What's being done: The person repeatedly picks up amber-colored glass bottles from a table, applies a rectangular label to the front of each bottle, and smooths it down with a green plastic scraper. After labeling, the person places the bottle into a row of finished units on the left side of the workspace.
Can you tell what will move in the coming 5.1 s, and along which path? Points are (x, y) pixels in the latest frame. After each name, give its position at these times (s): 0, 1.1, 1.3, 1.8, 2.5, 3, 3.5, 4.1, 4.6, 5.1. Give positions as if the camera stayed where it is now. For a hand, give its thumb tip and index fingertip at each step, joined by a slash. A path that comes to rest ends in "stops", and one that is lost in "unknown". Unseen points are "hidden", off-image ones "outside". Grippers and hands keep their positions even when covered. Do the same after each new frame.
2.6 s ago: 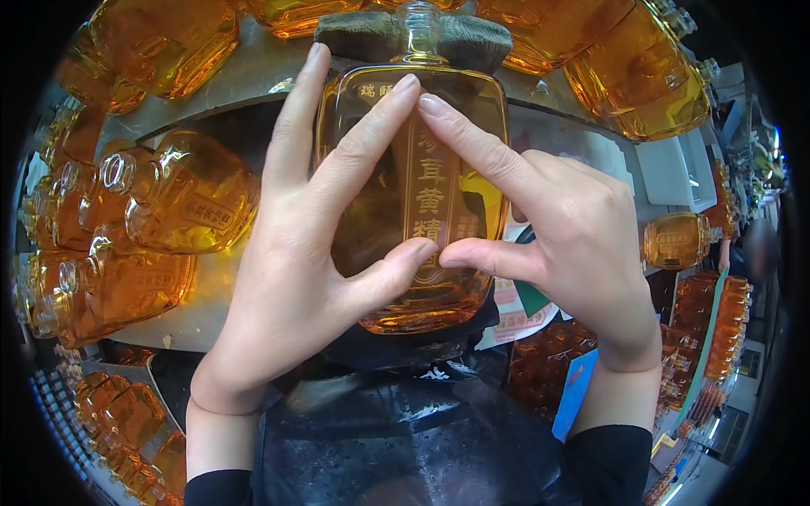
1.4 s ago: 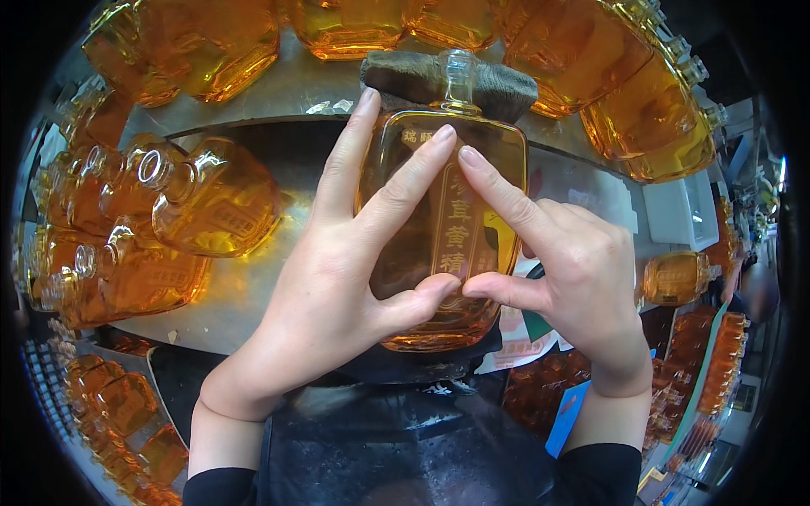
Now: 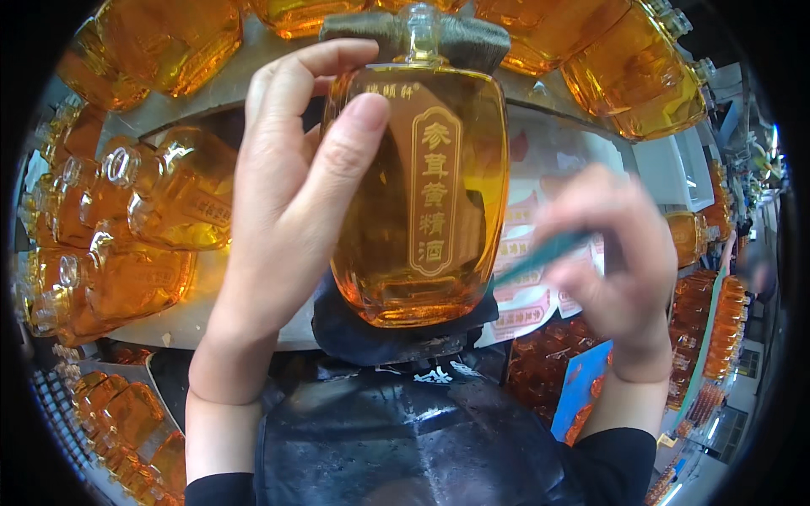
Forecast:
amber glass bottle: (415, 190) (409, 188) (409, 188) (406, 194) hidden (150, 453) (148, 457) hidden hidden hidden
amber glass bottle: hidden hidden hidden hidden outside outside outside (144, 501) (349, 185) (362, 194)
green plastic scraper: (542, 257) (536, 149) (429, 7) (406, 418) (528, 89) (448, 79) (398, 18) (634, 178) (578, 239) (577, 162)
pink label with gold lettering: hidden hidden hidden hidden hidden hidden hidden hidden (545, 180) (546, 159)
left hand: (365, 105)/(354, 52) (303, 87)/(334, 61) (266, 110)/(303, 66) (394, 30)/(405, 6) unknown
right hand: (513, 315)/(523, 236) (529, 128)/(506, 42) (442, 57)/(414, 13) (468, 384)/(463, 384) (554, 84)/(544, 58) (436, 80)/(452, 49) (404, 7)/outside (661, 172)/(655, 135) (581, 199)/(567, 175) (549, 137)/(554, 111)

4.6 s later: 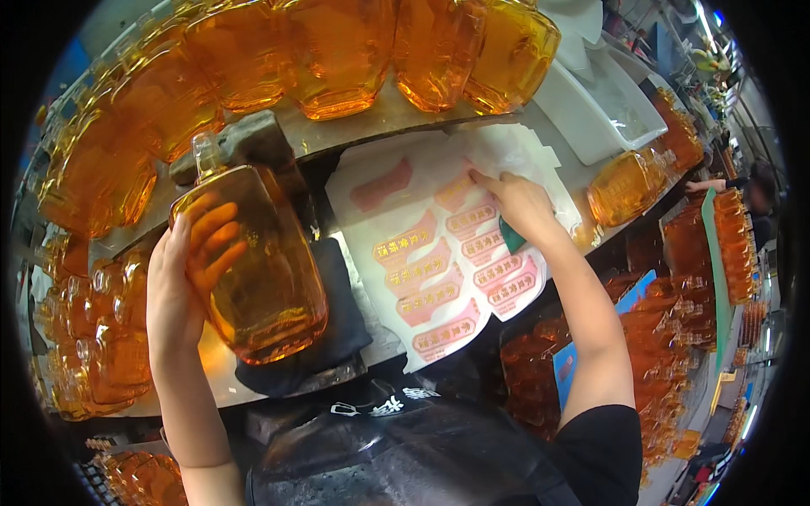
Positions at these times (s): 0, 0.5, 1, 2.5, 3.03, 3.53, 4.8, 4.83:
amber glass bottle: (249, 259) (254, 263) (266, 250) (256, 253) (256, 252) (258, 252) (224, 252) (220, 250)
green plastic scraper: (511, 234) (491, 158) (490, 235) (324, 298) (325, 296) (324, 294) (266, 343) (267, 288)
pink label with gold lettering: (456, 190) (459, 169) (402, 208) (251, 252) (250, 249) (252, 244) (247, 248) (247, 248)
left hand: (179, 214)/(211, 198) (195, 285)/(197, 246) (304, 339)/(189, 250) (260, 287)/(211, 191) (267, 290)/(217, 190) (268, 297)/(230, 194) (231, 344)/(178, 206) (209, 332)/(174, 205)
right hand: (499, 193)/(477, 176) (454, 147)/(450, 119) (443, 164)/(443, 156) (276, 299)/(222, 195) (270, 298)/(231, 192) (279, 299)/(243, 198) (289, 266)/(257, 260) (293, 257)/(262, 249)

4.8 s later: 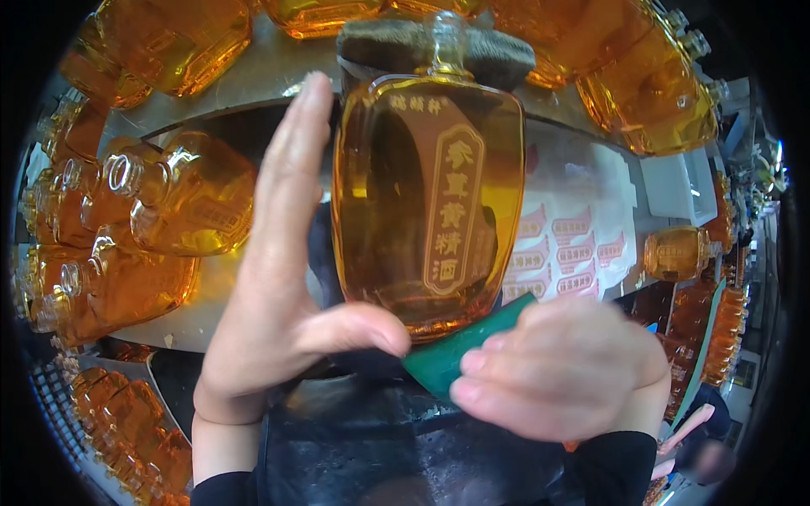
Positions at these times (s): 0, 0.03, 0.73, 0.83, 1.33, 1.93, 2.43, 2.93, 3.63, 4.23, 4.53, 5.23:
amber glass bottle: (428, 202) (426, 200) (429, 216) (428, 212) (424, 206) (430, 211) (431, 221) (435, 216) (431, 214) (430, 213) (406, 218) hidden
green plastic scraper: (462, 350) (471, 273) (433, 408) (534, 246) (544, 290) (479, 102) (473, 228) (536, 311) (594, 219) (454, 349) (469, 425) (484, 98)
pink label with gold lettering: (452, 206) (452, 206) (452, 206) (452, 206) (446, 207) (442, 203) (442, 203) (440, 201) (447, 210) (447, 210) (430, 220) hidden
left hand: (424, 356)/(309, 89) (415, 347)/(298, 86) (329, 182)/(325, 68) (373, 128)/(358, 39) (398, 94)/(380, 44) (423, 238)/(327, 71) outside (408, 242)/(423, 110) (408, 222)/(293, 66) (399, 20)/outside (463, 10)/(417, 1) unknown
right hand: (513, 255)/(484, 236) (522, 245)/(495, 222) (468, 424)/(441, 415) (506, 291)/(491, 205) (470, 265)/(489, 106) (474, 91)/(464, 32) (514, 271)/(509, 270) (461, 248)/(449, 133) (583, 138)/(564, 61) (502, 360)/(488, 364) (513, 420)/(512, 414) (504, 77)/(484, 47)

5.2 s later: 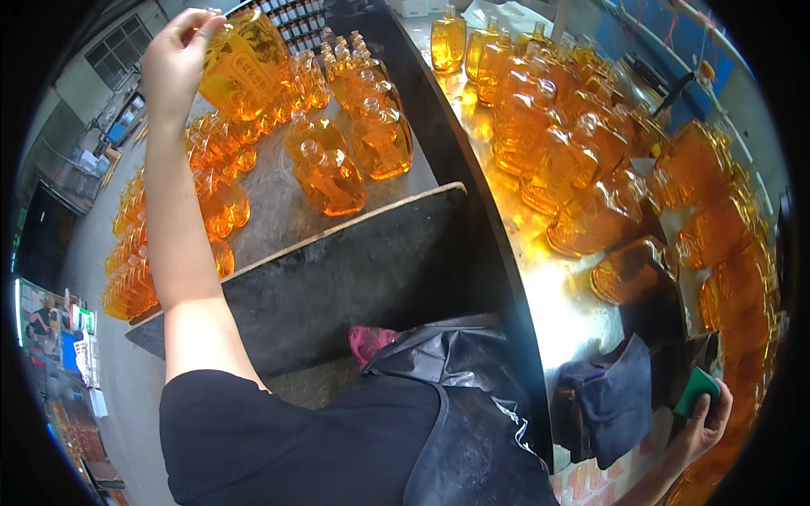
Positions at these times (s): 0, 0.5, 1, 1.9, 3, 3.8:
amber glass bottle: (243, 66) (323, 118) (321, 110) hidden hidden hidden
amber glass bottle: (225, 206) (231, 208) (234, 209) (637, 332) (623, 359) (615, 400)
green plastic scraper: (696, 393) (711, 392) (710, 371) outside (616, 502) (680, 435)
pink label with gold lettering: hidden hidden hidden hidden (635, 485) (673, 402)
left hand: (220, 17)/(218, 21) (316, 101)/(309, 97) (213, 177)/(205, 173) (725, 251)/(724, 249) (673, 362)/(688, 326) (651, 395)/(684, 385)
right hand: (708, 394)/(713, 381) (715, 386)/(717, 386) (720, 366)/(723, 356) outside (641, 483)/(647, 484) (705, 385)/(710, 392)

